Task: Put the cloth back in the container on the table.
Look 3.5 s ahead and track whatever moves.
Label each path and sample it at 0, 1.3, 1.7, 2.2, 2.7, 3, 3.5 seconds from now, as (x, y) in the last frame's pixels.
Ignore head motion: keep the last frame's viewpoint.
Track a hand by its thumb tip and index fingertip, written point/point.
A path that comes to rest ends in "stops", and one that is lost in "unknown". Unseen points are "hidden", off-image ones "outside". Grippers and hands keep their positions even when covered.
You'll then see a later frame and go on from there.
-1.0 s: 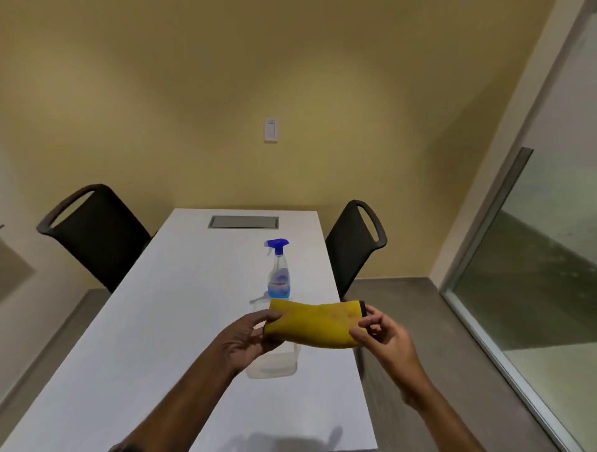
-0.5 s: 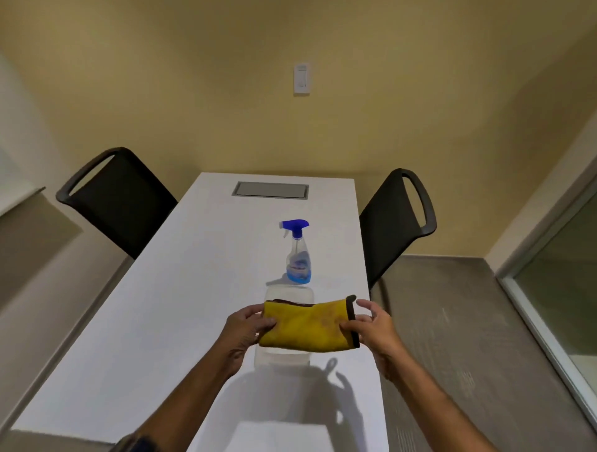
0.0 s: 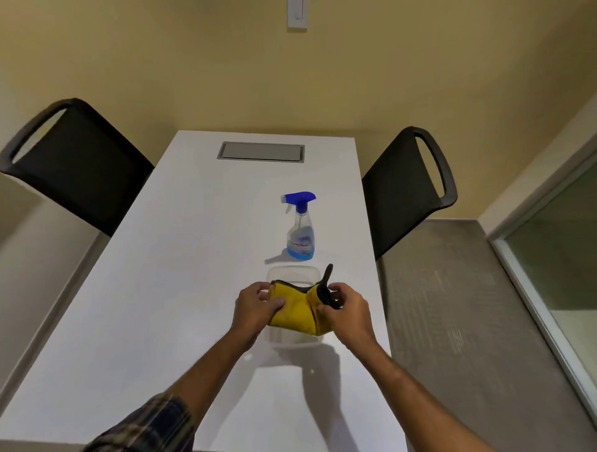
yellow cloth with black trim: (299, 308) (294, 327) stops
spray bottle with blue trigger head: (300, 229) (300, 229) (300, 229) (299, 222) (300, 243) (296, 271) (293, 275)
left hand: (284, 300)/(271, 286) (282, 308)/(274, 288) (289, 255)/(281, 240) (290, 242)/(276, 223) (296, 258)/(291, 234) (294, 280)/(288, 261) (293, 283)/(284, 266)
right hand: (320, 307)/(328, 289) (299, 309)/(306, 299) (298, 236)/(317, 220) (291, 226)/(299, 213) (293, 248)/(299, 230) (291, 274)/(296, 257) (291, 281)/(299, 261)

